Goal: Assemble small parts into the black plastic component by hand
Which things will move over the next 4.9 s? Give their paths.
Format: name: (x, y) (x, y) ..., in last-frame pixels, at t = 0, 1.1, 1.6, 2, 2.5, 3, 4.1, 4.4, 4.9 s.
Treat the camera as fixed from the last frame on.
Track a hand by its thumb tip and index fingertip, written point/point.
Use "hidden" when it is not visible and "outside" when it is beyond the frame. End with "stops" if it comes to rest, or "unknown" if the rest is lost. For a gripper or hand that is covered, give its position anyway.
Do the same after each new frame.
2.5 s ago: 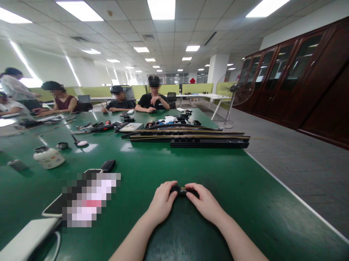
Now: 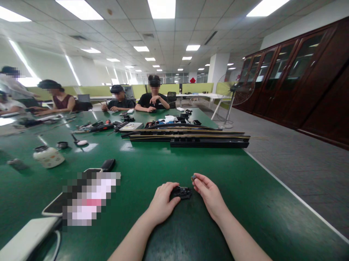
small gray-green part: (193, 178) (200, 174) (200, 175) (200, 175) (197, 176) (182, 189) stops
right hand: (195, 179)/(194, 175) (203, 175)/(202, 175) (203, 174)/(202, 174) (202, 175)/(202, 174) (198, 177)/(198, 173) (185, 199)/(182, 194) (188, 196)/(184, 185) stops

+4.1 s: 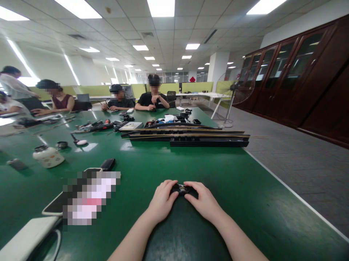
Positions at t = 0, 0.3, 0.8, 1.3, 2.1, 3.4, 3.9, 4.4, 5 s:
small gray-green part: (182, 188) (182, 188) (182, 188) (182, 188) (183, 189) (189, 183) (194, 177) (197, 175) (201, 173)
right hand: (187, 195)/(183, 184) (187, 195)/(184, 185) (187, 194)/(184, 185) (187, 193)/(184, 185) (186, 197)/(183, 190) (189, 185)/(190, 181) (196, 178)/(194, 174) (200, 175)/(197, 173) (204, 172)/(202, 172)

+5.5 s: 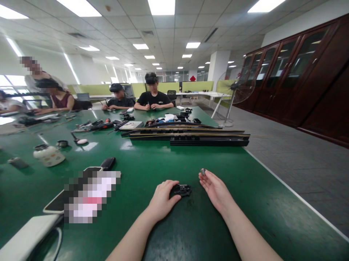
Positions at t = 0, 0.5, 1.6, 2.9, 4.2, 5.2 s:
small gray-green part: (203, 171) (195, 175) (182, 187) stops
right hand: (206, 171)/(203, 171) (196, 177)/(195, 172) (185, 193)/(181, 189) (186, 196)/(181, 188) (184, 192)/(182, 183) (184, 192)/(182, 187)

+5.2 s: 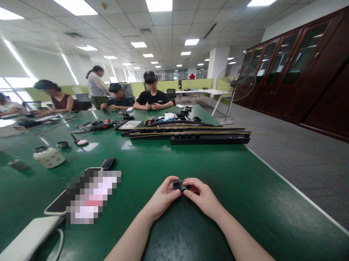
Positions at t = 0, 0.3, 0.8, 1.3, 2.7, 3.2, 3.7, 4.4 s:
small gray-green part: (183, 185) (184, 184) (191, 177) (198, 172) (202, 171) (194, 174) (182, 184) (182, 184)
right hand: (185, 192)/(183, 186) (185, 189)/(184, 182) (192, 179)/(192, 175) (201, 173)/(200, 172) (203, 171)/(203, 171) (195, 177)/(194, 172) (185, 194)/(181, 189) (185, 195)/(181, 189)

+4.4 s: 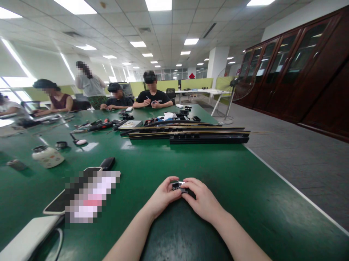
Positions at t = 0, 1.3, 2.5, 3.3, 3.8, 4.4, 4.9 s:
left hand: (182, 192)/(179, 180) (181, 191)/(179, 180) (179, 188)/(177, 179) stops
right hand: (184, 194)/(180, 188) (186, 188)/(179, 188) (186, 188)/(183, 178) (185, 190)/(181, 182) (186, 188)/(184, 178) (186, 186)/(184, 178) (185, 191)/(182, 180)

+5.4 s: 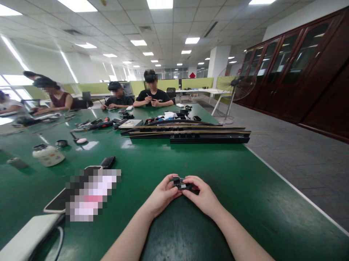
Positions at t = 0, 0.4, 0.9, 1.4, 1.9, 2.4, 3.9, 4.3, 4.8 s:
small gray-green part: (183, 182) (183, 182) (184, 182) (185, 183) (192, 176) (196, 171) (202, 169) (202, 170) (198, 171)
right hand: (185, 191)/(183, 183) (185, 191)/(183, 186) (185, 192)/(184, 188) (187, 189)/(185, 183) (191, 179)/(193, 174) (198, 173)/(197, 168) (204, 170)/(203, 170) (204, 171)/(203, 170) (200, 172)/(200, 169)

